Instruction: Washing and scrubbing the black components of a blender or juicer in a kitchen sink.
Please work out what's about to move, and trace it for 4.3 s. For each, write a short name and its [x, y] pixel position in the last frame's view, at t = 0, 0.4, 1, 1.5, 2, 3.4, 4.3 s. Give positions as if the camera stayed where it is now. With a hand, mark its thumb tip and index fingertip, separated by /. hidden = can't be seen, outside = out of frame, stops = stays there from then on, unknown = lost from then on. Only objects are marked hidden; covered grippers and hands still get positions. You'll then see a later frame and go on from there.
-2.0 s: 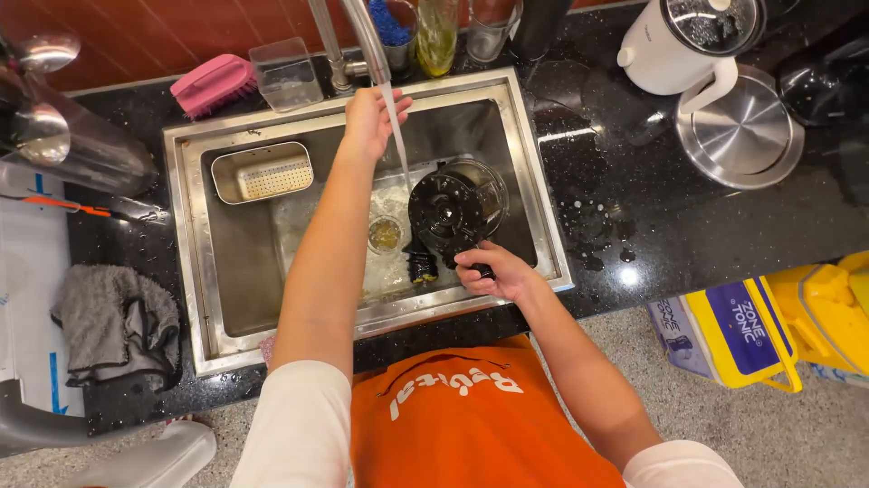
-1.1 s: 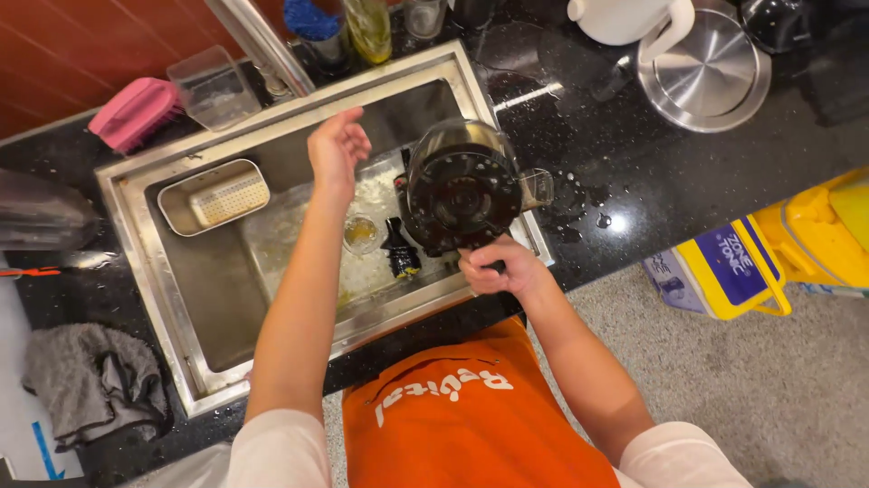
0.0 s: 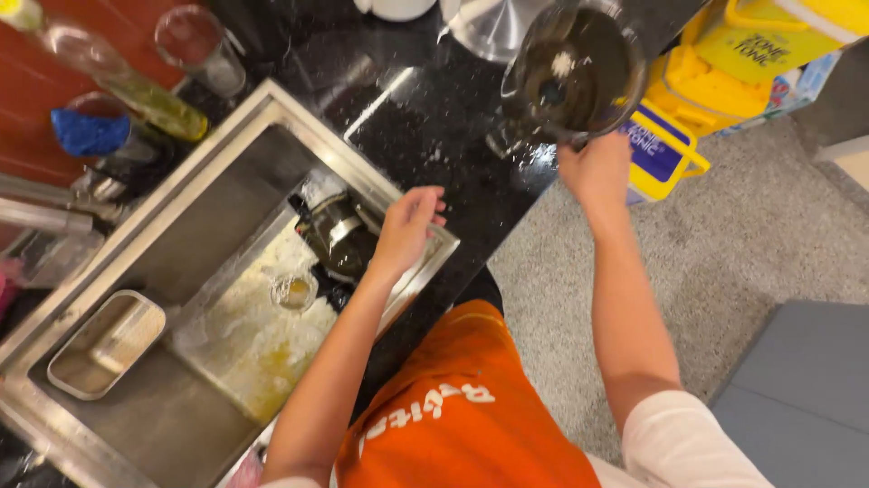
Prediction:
smoky transparent juicer bowl with spouts: [573, 75] [561, 107] [553, 104] [540, 76] [540, 76] [534, 101] [547, 81]
left hand: [432, 201]/[444, 198] [444, 209]/[455, 214] [434, 218]/[447, 224] [416, 227]/[426, 227] [323, 256]/[335, 251] [552, 138]/[554, 135] [332, 270]/[329, 270]
right hand: [566, 146]/[575, 138] [559, 166]/[564, 164] [548, 159]/[571, 150] [537, 181]/[562, 155] [361, 237]/[353, 229] [569, 201]/[570, 182] [336, 261]/[328, 260]

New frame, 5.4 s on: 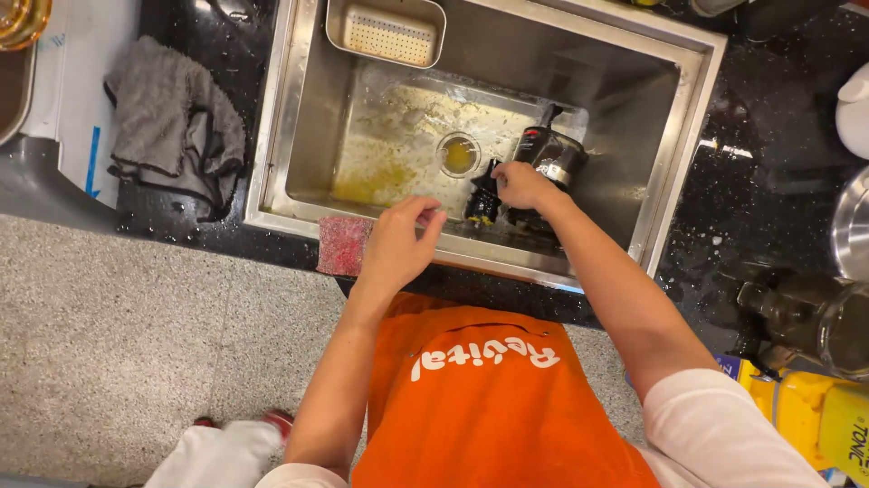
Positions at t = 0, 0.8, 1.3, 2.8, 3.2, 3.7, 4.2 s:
smoky transparent juicer bowl with spouts: [812, 320] [801, 276] [554, 193] [42, 137] stops
dark juicer lid with feed chute: [549, 165] [549, 165] [549, 165] [549, 165] [549, 165] [587, 175] [630, 173]
left hand: [442, 215]/[437, 206] [613, 256]/[611, 244] [442, 302]/[433, 235] [198, 285]/[203, 267] [465, 234]/[466, 231] [608, 254]/[591, 260] [575, 185]/[558, 165]
right hand: [505, 193]/[496, 178] [815, 290]/[837, 285] [599, 220]/[596, 201] [259, 234]/[247, 233] [500, 214]/[494, 205] [590, 236]/[592, 217] [676, 200]/[666, 189]

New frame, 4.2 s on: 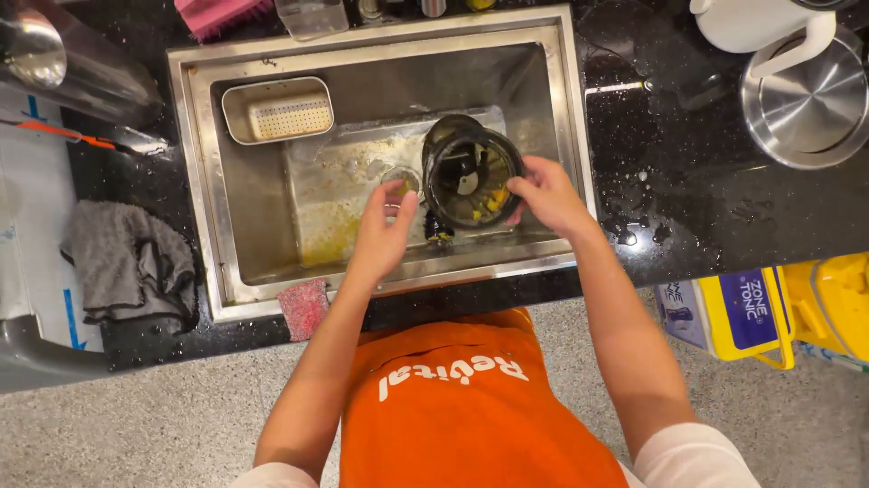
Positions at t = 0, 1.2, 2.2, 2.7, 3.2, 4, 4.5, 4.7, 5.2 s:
black juicer auger: [436, 228] [436, 228] [436, 228] [397, 216] [405, 137] [418, 132] [420, 148] [419, 148] [446, 123]
dark juicer lid with feed chute: [470, 174] [439, 168] [400, 180] stops
left hand: [413, 199]/[403, 187] [394, 246]/[390, 237] [255, 289]/[259, 281] [273, 265]/[277, 259] [355, 40]/[353, 28] [358, 73]/[370, 49] [393, 135]/[400, 143] [406, 127]/[415, 128] [430, 83]/[432, 88]
right hand: [509, 184]/[500, 178] [493, 205]/[494, 202] [430, 198]/[407, 187] [425, 207]/[422, 199] [423, 177]/[427, 180] [425, 173]/[433, 173] [434, 184]/[446, 182] [437, 180]/[449, 170] [447, 151]/[462, 134]

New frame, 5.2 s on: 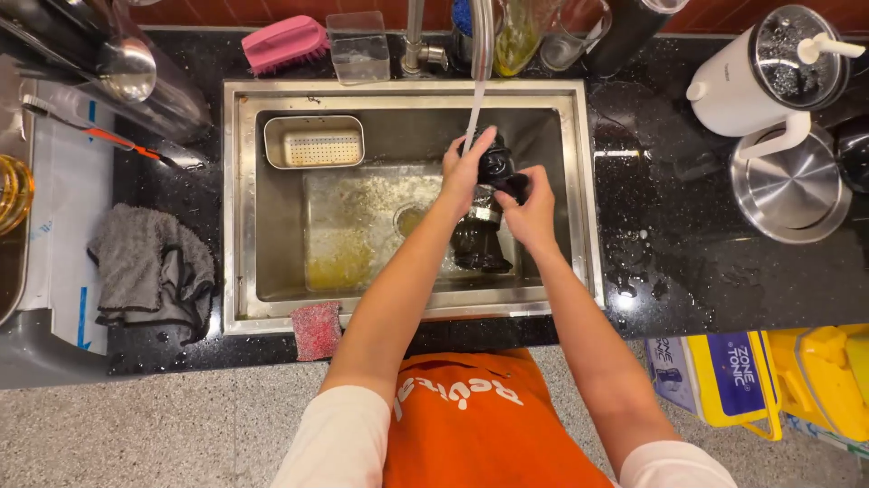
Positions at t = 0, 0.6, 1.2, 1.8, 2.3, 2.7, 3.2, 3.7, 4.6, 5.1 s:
black juicer auger: [498, 167] [448, 164] [414, 145] [486, 161] [500, 201] [499, 216] [494, 205] [485, 201] [388, 220] [407, 222]
pink scrubbing sponge: [315, 331] [315, 331] [315, 331] [315, 331] [315, 331] [315, 331] [315, 331] [315, 331] [303, 243] [351, 194]
chrome faucet handle: [434, 56] [434, 56] [434, 56] [434, 56] [434, 56] [429, 14] [438, 18] [426, 10] hidden hidden
left hand: [487, 130]/[483, 134] [421, 127]/[428, 141] [401, 124]/[386, 130] [469, 154]/[470, 159] [446, 38]/[460, 48] outside/[435, 7] [452, 3]/[463, 13] [461, 82]/[459, 83] [309, 246]/[311, 231] [378, 202]/[393, 177]
right hand: [495, 193]/[511, 178] [457, 186]/[469, 169] [456, 137]/[439, 132] [467, 181]/[475, 185] [521, 213]/[488, 223] [528, 227]/[486, 235] [519, 217]/[481, 228] [501, 211]/[466, 222] [366, 261]/[371, 244] [408, 250]/[395, 256]

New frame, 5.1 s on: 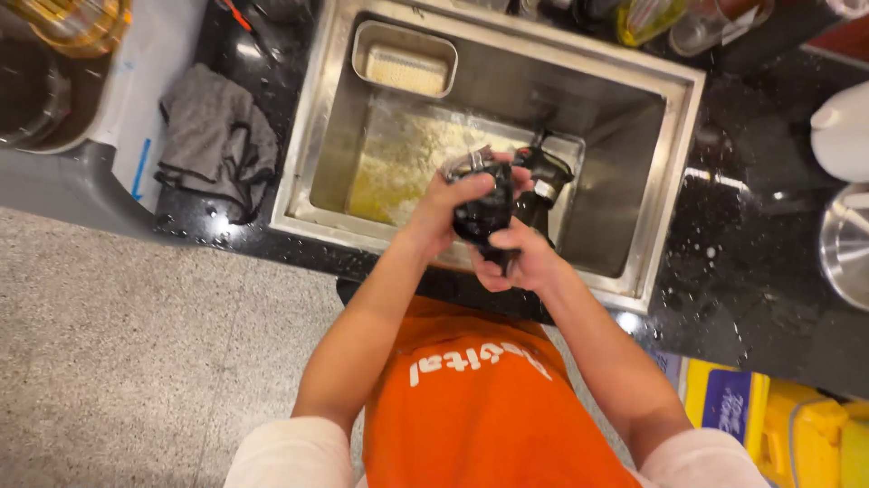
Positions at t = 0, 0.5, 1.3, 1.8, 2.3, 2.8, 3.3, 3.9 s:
black juicer auger: [483, 203] [505, 183] [543, 223] [539, 240] [515, 224] [527, 230] [523, 199] [523, 193]
pink scrubbing sponge: [468, 165] [480, 157] [565, 216] [569, 220] [497, 204] [512, 227] [500, 179] [523, 161]
left hand: [492, 181]/[506, 158] [529, 179]/[505, 151] [510, 201]/[546, 157] [522, 222]/[538, 202] [468, 224]/[471, 217] [488, 223]/[492, 214] [507, 225]/[502, 175] [560, 220]/[556, 171]
right hand: [491, 236]/[469, 236] [494, 224]/[522, 184] [512, 257]/[522, 234] [506, 280]/[507, 255] [536, 241]/[551, 210] [530, 264]/[523, 227] [505, 225]/[528, 201] [501, 260]/[499, 238]

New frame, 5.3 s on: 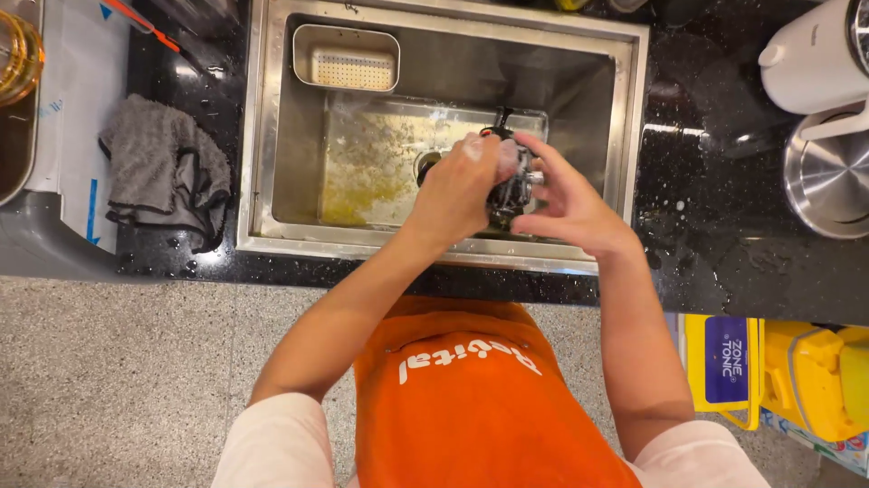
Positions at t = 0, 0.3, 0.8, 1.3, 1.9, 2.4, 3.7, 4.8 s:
black juicer auger: [511, 184] [534, 170] [521, 189] [521, 194] [519, 227] [540, 186] [450, 199] [542, 182]
pink scrubbing sponge: [505, 160] [517, 159] [488, 164] [481, 185] [488, 189] [495, 193] [400, 169] [324, 259]
left hand: [497, 200]/[498, 155] [491, 186]/[504, 132] [485, 216]/[489, 178] [461, 235]/[470, 208] [468, 289]/[479, 275] [464, 206]/[472, 179] [433, 173]/[432, 168] [469, 166]/[470, 158]
right hand: [515, 226]/[516, 138] [513, 169]/[529, 141] [506, 192]/[525, 160] [536, 180]/[537, 163] [530, 244]/[519, 192] [569, 151]/[551, 154] [487, 160]/[466, 172] [505, 189]/[567, 148]

